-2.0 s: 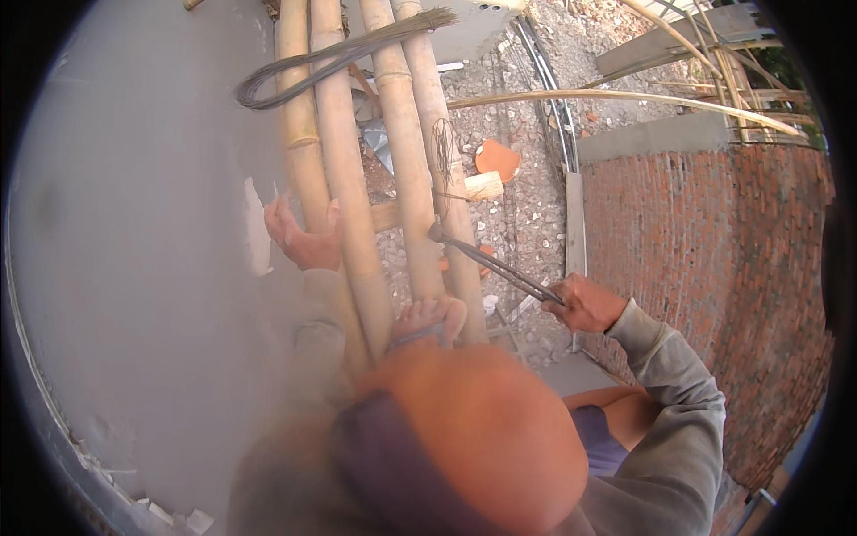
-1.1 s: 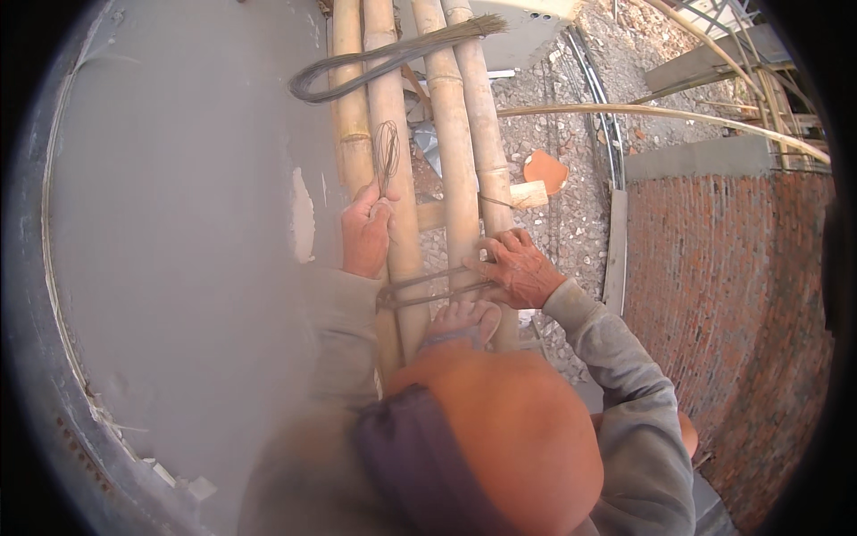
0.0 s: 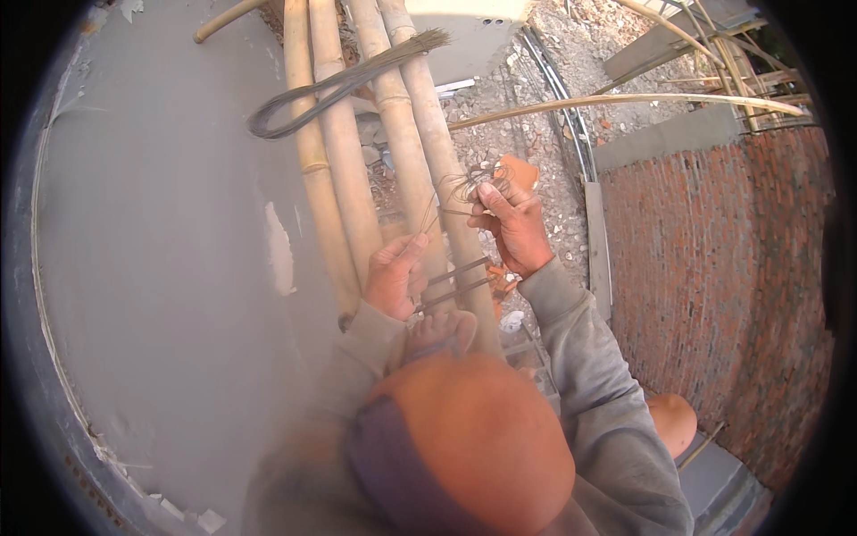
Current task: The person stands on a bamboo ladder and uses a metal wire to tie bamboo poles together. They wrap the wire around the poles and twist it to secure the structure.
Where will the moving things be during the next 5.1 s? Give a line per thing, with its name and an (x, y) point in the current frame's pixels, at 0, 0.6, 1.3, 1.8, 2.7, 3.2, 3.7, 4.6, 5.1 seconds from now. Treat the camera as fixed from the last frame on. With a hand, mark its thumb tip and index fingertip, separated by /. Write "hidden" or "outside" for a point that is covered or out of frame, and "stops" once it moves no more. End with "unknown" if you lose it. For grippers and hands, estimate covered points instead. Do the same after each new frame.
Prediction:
short length of tie wire: (453, 196) (431, 252) (409, 195) (401, 163) (357, 183) (344, 208) (350, 207) (317, 177) (318, 177)
left hand: (414, 236)/(421, 234) (404, 266)/(410, 262) (319, 243)/(320, 243) (329, 246)/(331, 241) (349, 211)/(346, 199) (325, 214)/(334, 202) (327, 251)/(336, 249) (319, 257)/(332, 250) (332, 242)/(338, 236)
right hand: (483, 199)/(478, 192) (475, 264)/(452, 237) (534, 201)/(525, 195) (517, 188)/(515, 186) (439, 214)/(429, 205) (371, 220)/(379, 225) (365, 203)/(373, 210) (338, 193)/(344, 198) (349, 198)/(345, 191)

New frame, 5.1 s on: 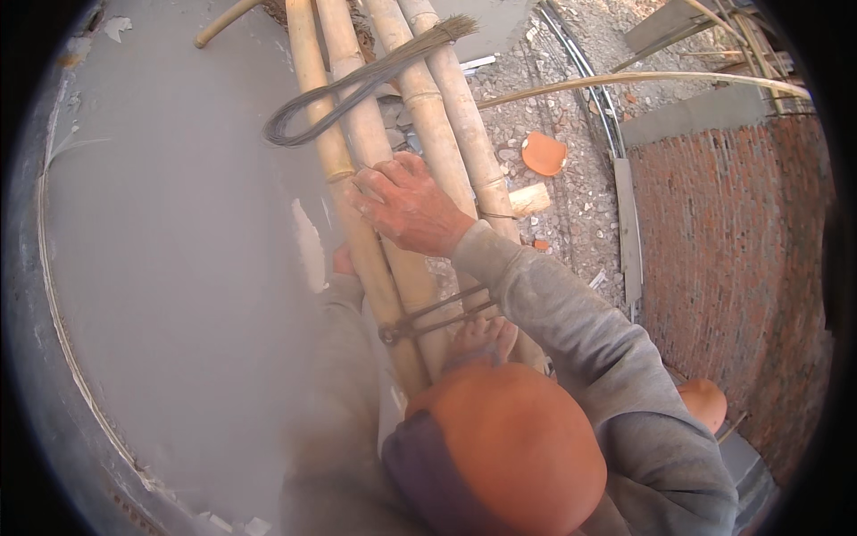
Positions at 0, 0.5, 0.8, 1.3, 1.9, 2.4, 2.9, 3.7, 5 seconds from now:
short length of tie wire: (345, 180) (365, 168) (364, 169) (366, 166) (390, 224) (374, 187) (361, 172) (352, 210) (414, 231)
left hand: (365, 241)/(370, 234) (372, 250)/(380, 244) (372, 247)/(380, 241) (367, 239)/(375, 234) (362, 235)/(372, 231) (356, 224)/(341, 205) (366, 188)/(360, 184) (361, 211)/(358, 211) (395, 241)/(391, 197)
right hand: (383, 207)/(377, 199) (437, 284)/(431, 283) (417, 272)/(414, 270) (429, 289)/(426, 279) (425, 267)/(427, 260) (426, 262)/(427, 258) (422, 255)/(423, 251) (420, 256)/(422, 252) (428, 240)/(433, 240)

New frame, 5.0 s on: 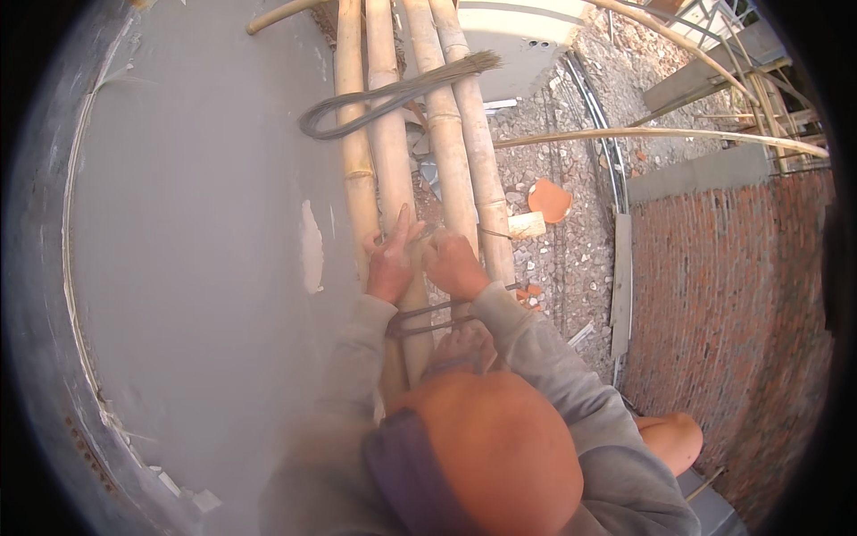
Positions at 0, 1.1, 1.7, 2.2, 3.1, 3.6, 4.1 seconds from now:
left hand: (397, 246)/(401, 203) (403, 246)/(403, 233) (397, 244)/(401, 242) (397, 241)/(402, 235) (400, 236)/(396, 235) (406, 236)/(405, 234) (372, 219)/(362, 204)
right hand: (428, 249)/(432, 250) (431, 247)/(421, 234) (415, 236)/(414, 237) (434, 247)/(431, 239) (429, 282)/(431, 278) (428, 286)/(431, 285) (428, 265)/(434, 266)

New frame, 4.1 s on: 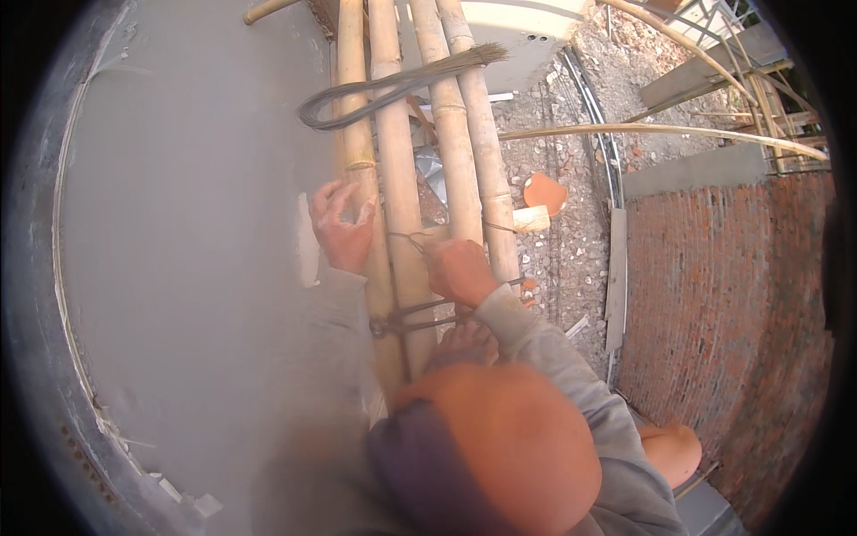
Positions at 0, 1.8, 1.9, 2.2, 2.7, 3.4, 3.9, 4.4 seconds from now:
long metal pincers: (437, 312) (506, 301) (508, 277) (501, 209) (454, 175) (459, 179) (456, 176) (517, 227)
short length of tie wire: (408, 237) (416, 255) (412, 244) (412, 244) (412, 244) (413, 235) (422, 237) (422, 237)
left hand: (373, 212)/(363, 197) (403, 232)/(383, 214) (403, 231)/(382, 212) (398, 220)/(380, 210) (385, 209)/(368, 214) (381, 210)/(365, 217) (384, 210)/(370, 221) (387, 210)/(377, 219)
right hand: (431, 259)/(436, 260) (550, 336)/(546, 325) (555, 323)/(550, 311) (537, 235)/(523, 209) (474, 216)/(456, 177) (421, 238)/(429, 250) (504, 192)/(494, 167) (571, 245)/(552, 224)

